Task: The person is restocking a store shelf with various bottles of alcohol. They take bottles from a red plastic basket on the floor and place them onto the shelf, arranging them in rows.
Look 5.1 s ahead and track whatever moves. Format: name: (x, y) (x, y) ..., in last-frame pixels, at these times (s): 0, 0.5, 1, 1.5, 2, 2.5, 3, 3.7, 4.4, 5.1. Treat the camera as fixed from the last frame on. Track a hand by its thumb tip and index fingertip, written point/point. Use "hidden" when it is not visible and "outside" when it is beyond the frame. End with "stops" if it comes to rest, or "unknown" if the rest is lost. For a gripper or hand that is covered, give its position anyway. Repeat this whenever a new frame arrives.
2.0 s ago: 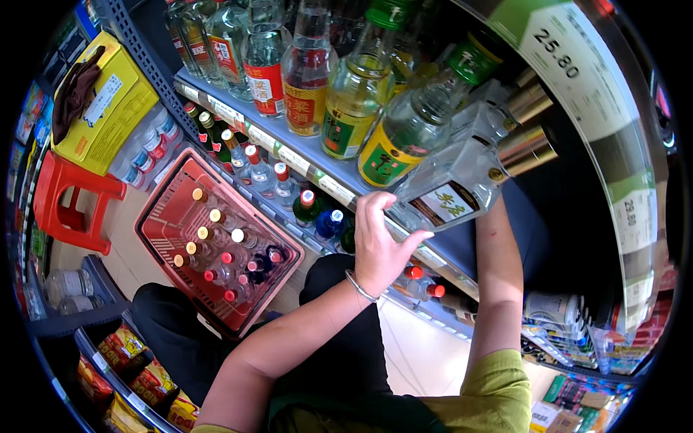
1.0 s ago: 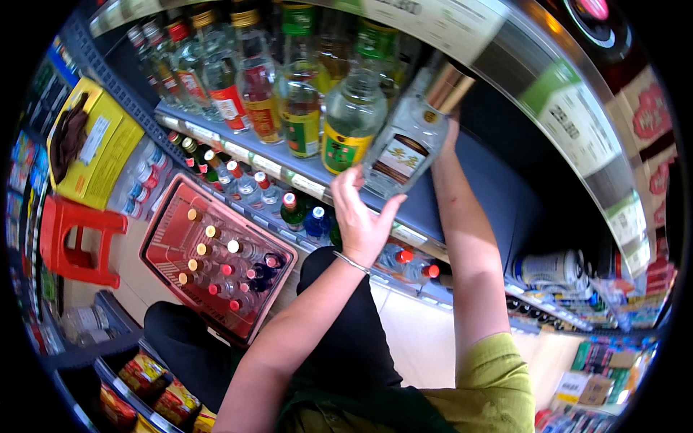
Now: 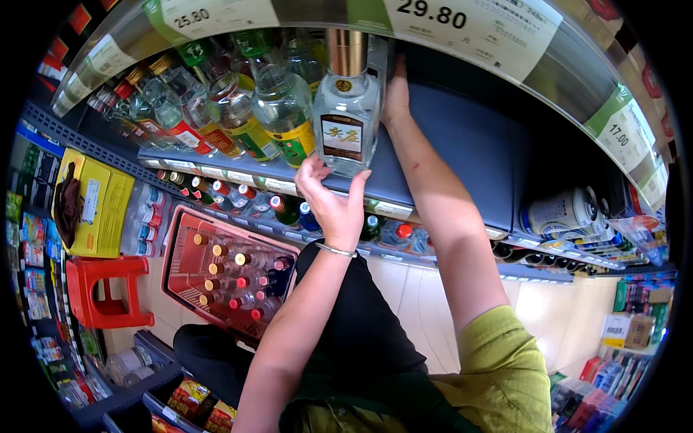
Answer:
gold-capped bottle with yellow and red label: (215, 245) (215, 245) (215, 245) (217, 237) (156, 283) (266, 336) (408, 277) (440, 109) (422, 79) (408, 55)
left hand: (364, 173)/(313, 156) (311, 223)/(295, 210) (223, 281)/(220, 269) (211, 288)/(209, 279) (150, 300)/(158, 288) (229, 359)/(236, 342) (365, 333)/(338, 296) (419, 245)/(413, 193) (427, 216)/(419, 187) (423, 217)/(420, 189)
right hand: (400, 54)/(372, 49) (432, 78)/(419, 74) (207, 267)/(205, 256) (215, 235)/(212, 229) (143, 260)/(143, 251) (271, 277)/(273, 257) (465, 191)/(444, 198) (454, 52)/(461, 36) (418, 72)/(443, 56) (401, 63)/(428, 50)

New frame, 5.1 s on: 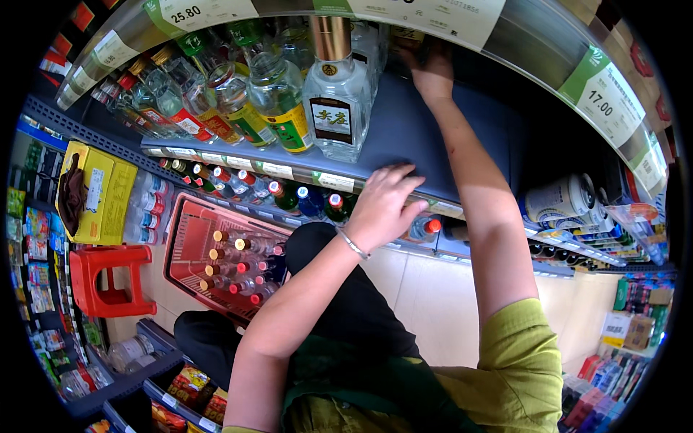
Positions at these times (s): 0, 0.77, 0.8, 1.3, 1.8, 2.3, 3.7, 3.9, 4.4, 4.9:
gold-capped bottle with yellow and red label: (406, 43) (399, 33) (396, 34) hidden hidden hidden hidden hidden hidden hidden
gold-capped bottle with yellow and red label: (256, 246) (256, 246) (256, 246) (256, 246) (256, 246) (256, 246) (256, 246) (265, 239) (268, 240) (229, 256)
left hand: (418, 200)/(415, 173) (351, 164)/(343, 166) (350, 164)/(342, 166) (355, 163)/(346, 166) (354, 162)/(344, 167) (351, 162)/(342, 167) (281, 307)/(271, 290) (270, 317)/(256, 297) (270, 313)/(263, 296) (254, 319)/(241, 310)
right hand: (398, 51)/(426, 39) (396, 51)/(414, 29) (392, 51)/(411, 29) (394, 54)/(394, 37) (401, 58)/(387, 51) (399, 53)/(376, 47) (254, 246)/(244, 228) (260, 246)/(258, 229) (259, 243)/(261, 234) (220, 243)/(224, 233)

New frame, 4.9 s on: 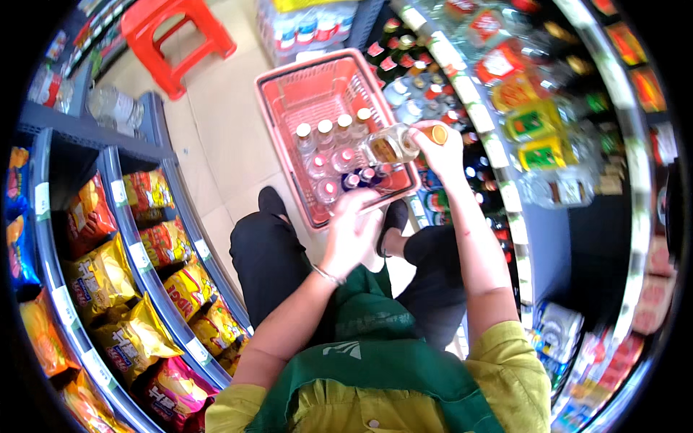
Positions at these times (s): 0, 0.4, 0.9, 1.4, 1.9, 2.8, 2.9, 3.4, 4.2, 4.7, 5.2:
gold-capped bottle with yellow and red label: (392, 145) (470, 282) (494, 309) (520, 288) (557, 258) (577, 190) (577, 187) (580, 182) (585, 185) (590, 190) (590, 190)
left hand: (376, 213)/(371, 195) (441, 311)/(444, 276) (471, 320)/(467, 312) (500, 307)/(497, 292) (543, 272)/(540, 240) (545, 245)/(547, 216) (547, 239)/(548, 210) (557, 222)/(560, 193) (560, 232)/(565, 208) (442, 182)/(444, 175) (306, 141)/(300, 126)
right hand: (413, 133)/(416, 130) (565, 204)/(535, 216) (528, 296)/(529, 277) (557, 269)/(546, 256) (592, 234)/(583, 229) (601, 183)/(609, 184) (603, 181)/(612, 182) (604, 175)/(613, 177) (601, 190)/(607, 191) (461, 193)/(464, 185) (377, 157)/(378, 153)

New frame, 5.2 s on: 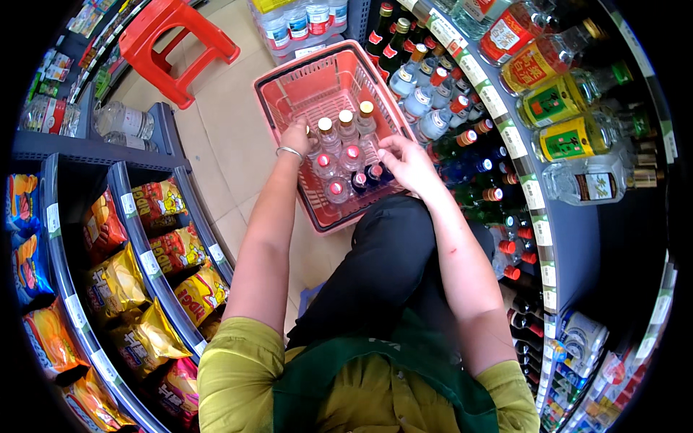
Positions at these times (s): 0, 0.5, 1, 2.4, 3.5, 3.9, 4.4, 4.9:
gold-capped bottle with yellow and red label: (309, 141) (298, 141) (420, 221) (461, 285) (605, 238) (601, 203) (608, 190) (607, 184)
left hand: (311, 139)/(304, 124) (299, 126)/(286, 114) (453, 195)/(437, 103) (452, 279)/(452, 266) (550, 291)/(582, 252) (564, 266)/(580, 233) (581, 236)/(587, 201) (585, 225)/(588, 191)
right hand: (381, 153)/(383, 148) (360, 162)/(364, 150) (393, 217)/(441, 167) (496, 274)/(488, 246) (646, 220)/(641, 213) (630, 184)/(638, 183) (631, 171)/(640, 170) (632, 170)/(639, 170)

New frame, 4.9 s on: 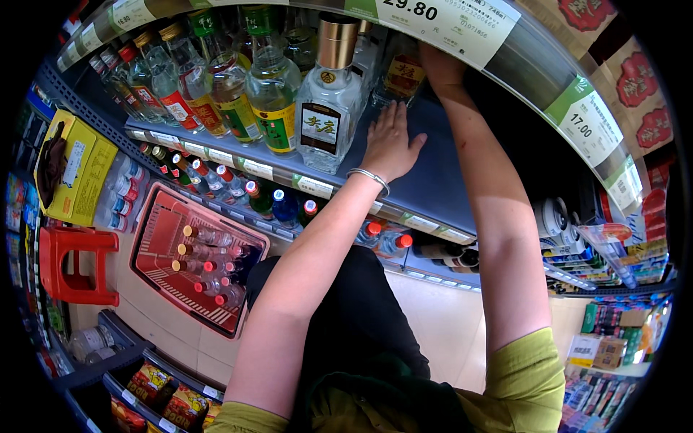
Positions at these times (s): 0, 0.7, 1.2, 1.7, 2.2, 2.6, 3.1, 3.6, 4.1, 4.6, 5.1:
gold-capped bottle with yellow and red label: (193, 266) (193, 266) (193, 266) (189, 270) (134, 308) (197, 344) (303, 341) (429, 215) (404, 125) (396, 108) (399, 98)
left hand: (422, 136)/(398, 104) (392, 216)/(389, 188) (179, 264)/(166, 258) (189, 263)/(179, 260) (122, 278)/(108, 275) (214, 354)/(200, 319) (311, 349)/(299, 329) (402, 272)/(373, 216) (422, 219)/(404, 168) (423, 181)/(396, 143) (425, 164)/(396, 131)
right hand: (417, 29)/(427, 20) (432, 117)/(440, 103) (197, 274)/(199, 270) (210, 274)/(212, 267) (139, 298)/(131, 265) (169, 284)/(168, 276) (301, 272)/(292, 273) (457, 124)/(450, 119) (420, 69)/(439, 48) (410, 62)/(435, 39) (409, 52)/(437, 28)

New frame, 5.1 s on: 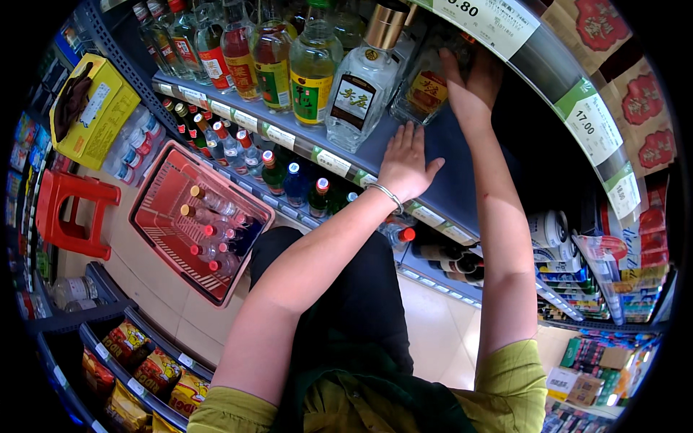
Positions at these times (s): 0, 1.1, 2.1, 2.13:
gold-capped bottle with yellow and red label: (424, 92) (425, 89) (439, 84) (439, 84)
left hand: (439, 160)/(415, 125) (436, 161)/(415, 128) (195, 211)/(187, 202) (194, 211)/(185, 201)
right hand: (441, 52)/(468, 36) (456, 54)/(466, 42) (198, 224)/(201, 215) (197, 225)/(200, 215)

